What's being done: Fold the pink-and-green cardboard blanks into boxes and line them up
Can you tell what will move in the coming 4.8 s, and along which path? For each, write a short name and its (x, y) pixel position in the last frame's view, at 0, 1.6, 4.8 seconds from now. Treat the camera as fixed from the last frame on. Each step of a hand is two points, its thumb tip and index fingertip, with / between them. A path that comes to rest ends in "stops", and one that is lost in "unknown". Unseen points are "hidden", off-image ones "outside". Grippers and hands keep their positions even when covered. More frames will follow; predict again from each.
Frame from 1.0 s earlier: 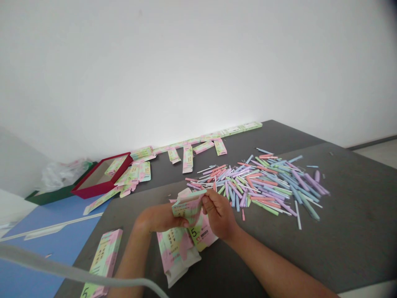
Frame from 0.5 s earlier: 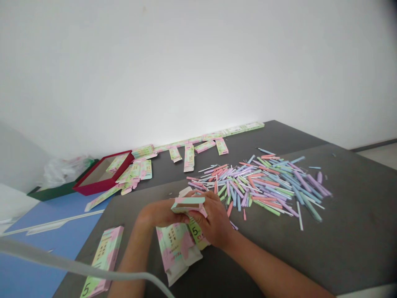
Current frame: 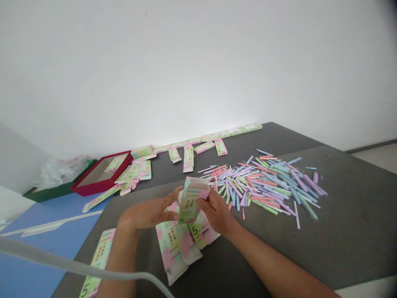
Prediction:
pink-and-green cardboard box: (192, 200) (192, 209) (195, 211)
right hand: (198, 200)/(192, 191) (198, 208)/(202, 193) (214, 185)/(217, 180)

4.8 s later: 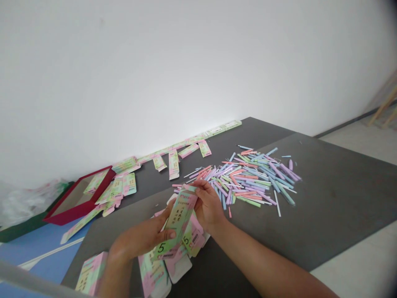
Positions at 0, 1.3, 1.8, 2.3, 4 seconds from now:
pink-and-green cardboard box: (177, 222) (168, 224) (169, 224) (174, 222) (179, 231)
right hand: (194, 191)/(197, 186) (186, 217)/(172, 207) (179, 229)/(168, 211) (181, 227)/(179, 205) (188, 210)/(187, 209)

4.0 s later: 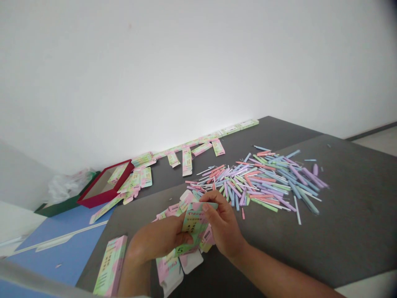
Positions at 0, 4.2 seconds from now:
pink-and-green cardboard box: (194, 225) (201, 222)
left hand: (185, 241)/(189, 235) (183, 240)/(190, 203)
right hand: (203, 206)/(203, 205) (200, 196)/(195, 199)

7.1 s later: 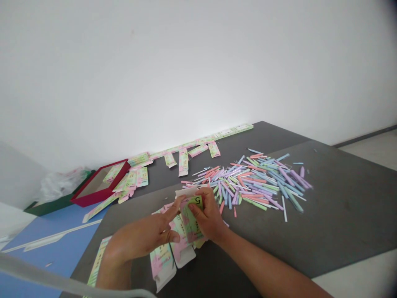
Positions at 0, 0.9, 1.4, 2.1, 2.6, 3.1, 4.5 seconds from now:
pink-and-green cardboard box: (192, 218) (187, 228) (191, 205) (195, 192) (187, 194) (180, 196) (181, 200)
right hand: (193, 206)/(197, 197) (192, 207)/(192, 202) (209, 184)/(208, 176) (215, 181)/(217, 180) (210, 183)/(211, 178) (201, 196)/(194, 188) (206, 187)/(204, 195)

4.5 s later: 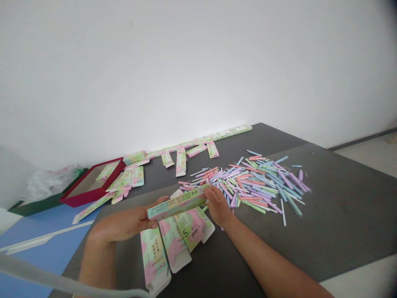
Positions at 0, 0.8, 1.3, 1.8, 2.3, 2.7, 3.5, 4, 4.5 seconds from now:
pink-and-green cardboard box: (178, 203) (174, 206) (171, 210) (167, 211) (166, 213) (165, 214) stops
left hand: (163, 225)/(172, 205) (159, 228)/(170, 209) (151, 231)/(162, 212) (148, 236)/(162, 218) (151, 234)/(161, 209) (149, 235)/(159, 210) (150, 235)/(162, 211) (148, 238)/(160, 210) (149, 245)/(163, 217)
right hand: (204, 189)/(202, 197) (205, 189)/(195, 192) (204, 195)/(189, 200) (201, 199)/(187, 190) (200, 200)/(187, 189) (198, 204)/(188, 187) (198, 202)/(187, 190) stops

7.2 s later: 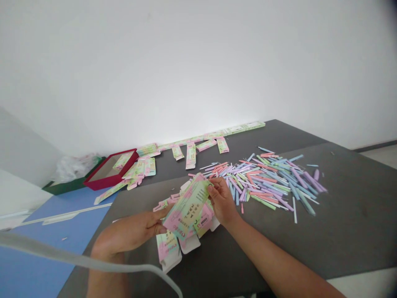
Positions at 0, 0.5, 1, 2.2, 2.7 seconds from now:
pink-and-green cardboard box: (188, 207) (132, 233) (118, 253) (111, 242) (111, 242)
flat pink-and-green cardboard blank: (166, 242) (166, 242) (166, 242) (170, 217) (195, 196)
left hand: (167, 229)/(177, 212) outside/(136, 252) outside/(117, 282) outside/(147, 259) (161, 235)/(170, 210)
right hand: (208, 186)/(210, 184) (161, 195)/(161, 196) (132, 218)/(137, 210) (161, 216)/(162, 200) (197, 195)/(196, 187)

